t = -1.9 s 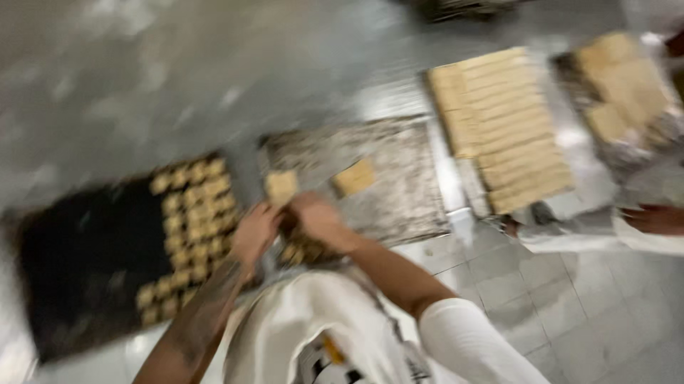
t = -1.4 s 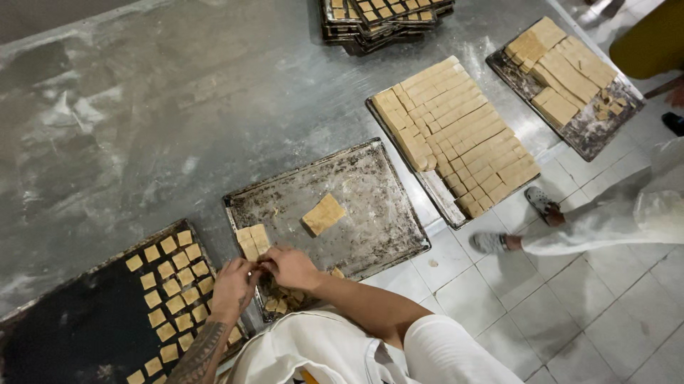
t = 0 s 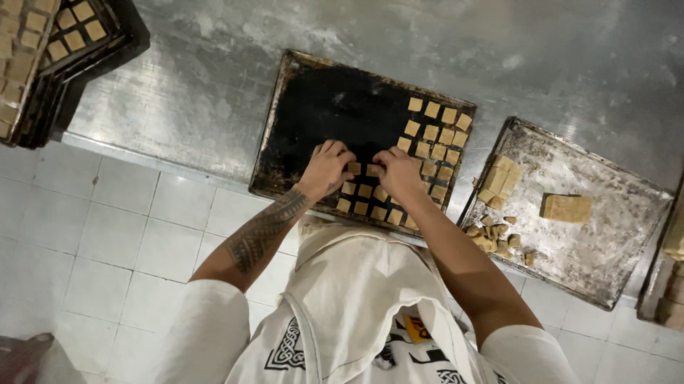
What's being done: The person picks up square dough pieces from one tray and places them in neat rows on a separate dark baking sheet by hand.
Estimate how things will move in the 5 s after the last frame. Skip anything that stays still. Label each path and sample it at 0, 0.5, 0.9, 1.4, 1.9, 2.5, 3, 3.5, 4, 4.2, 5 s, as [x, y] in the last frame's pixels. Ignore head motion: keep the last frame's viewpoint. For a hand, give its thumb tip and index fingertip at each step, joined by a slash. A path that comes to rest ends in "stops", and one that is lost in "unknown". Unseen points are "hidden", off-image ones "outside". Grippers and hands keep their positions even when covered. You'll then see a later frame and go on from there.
square dough piece: [354, 169] [356, 171] [351, 152] stops
square dough piece: [373, 170] [363, 129] stops
square dough piece: hidden hidden hidden hidden [426, 174] [376, 178] [360, 118] [356, 111] [351, 103] stops
square dough piece: hidden hidden hidden hidden hidden [490, 173] [430, 143] [388, 101] [374, 105] [365, 116] [365, 108]
square dough piece: hidden hidden hidden hidden hidden hidden hidden [372, 98] [325, 87] [331, 88] [355, 91]
left hand: [352, 178]/[352, 165] [356, 176]/[356, 160] [420, 181]/[421, 171] [466, 182]/[459, 176] [423, 173]/[417, 168] [371, 171]/[371, 167] [362, 113]/[356, 108] [374, 105]/[367, 100] [334, 87]/[338, 86] [347, 106]/[349, 96] [359, 101]/[356, 77]
right hand: [375, 171]/[377, 161] [400, 175]/[406, 163] [494, 196]/[496, 193] [483, 200]/[483, 186] [478, 190]/[486, 185] [488, 171]/[494, 172] [436, 142]/[435, 145] [391, 101]/[393, 107] [378, 109]/[384, 107] [375, 125]/[379, 116] [368, 102]/[372, 96]

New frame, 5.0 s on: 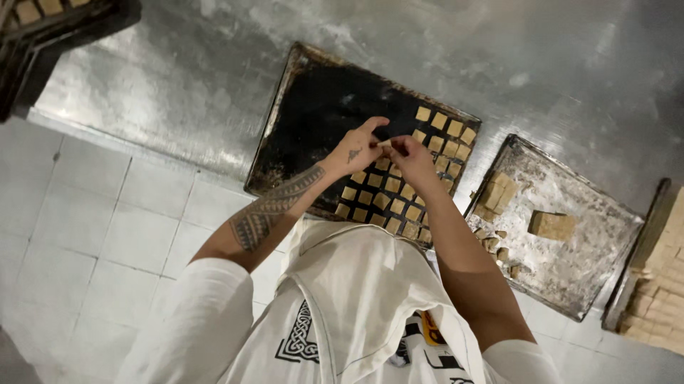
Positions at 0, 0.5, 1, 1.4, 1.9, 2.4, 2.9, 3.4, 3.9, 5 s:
square dough piece: [385, 145] [389, 140] [406, 148] stops
left hand: [382, 148]/[382, 121] [370, 154]/[375, 137] [369, 159]/[371, 145] [399, 184]/[400, 172] [458, 200]/[467, 188] [452, 205]/[459, 196] [447, 183]/[441, 178] [450, 177]/[449, 168] [449, 177]/[459, 168] [347, 152]/[349, 148]
right hand: [389, 148]/[393, 142] [397, 149]/[397, 131] [448, 181]/[457, 174] [501, 216]/[509, 212] [479, 206]/[486, 192] [470, 221]/[473, 210] [447, 212]/[454, 197] [471, 192]/[475, 183] [471, 194]/[474, 185] [379, 156]/[384, 154]

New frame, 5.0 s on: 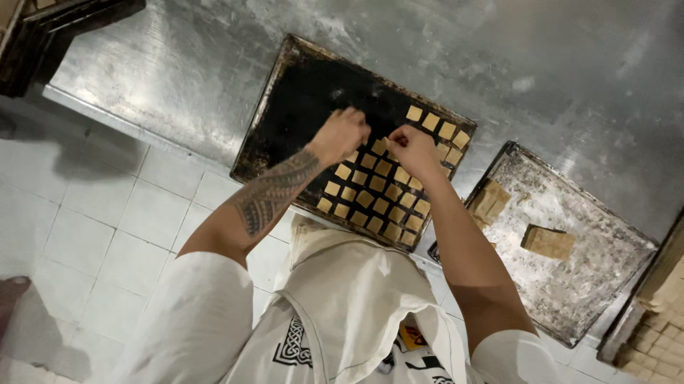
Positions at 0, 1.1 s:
square dough piece: [389, 142] [404, 133]
left hand: [358, 142]/[360, 138] [386, 158]/[388, 145]
right hand: [389, 143]/[394, 141] [422, 161]/[429, 156]

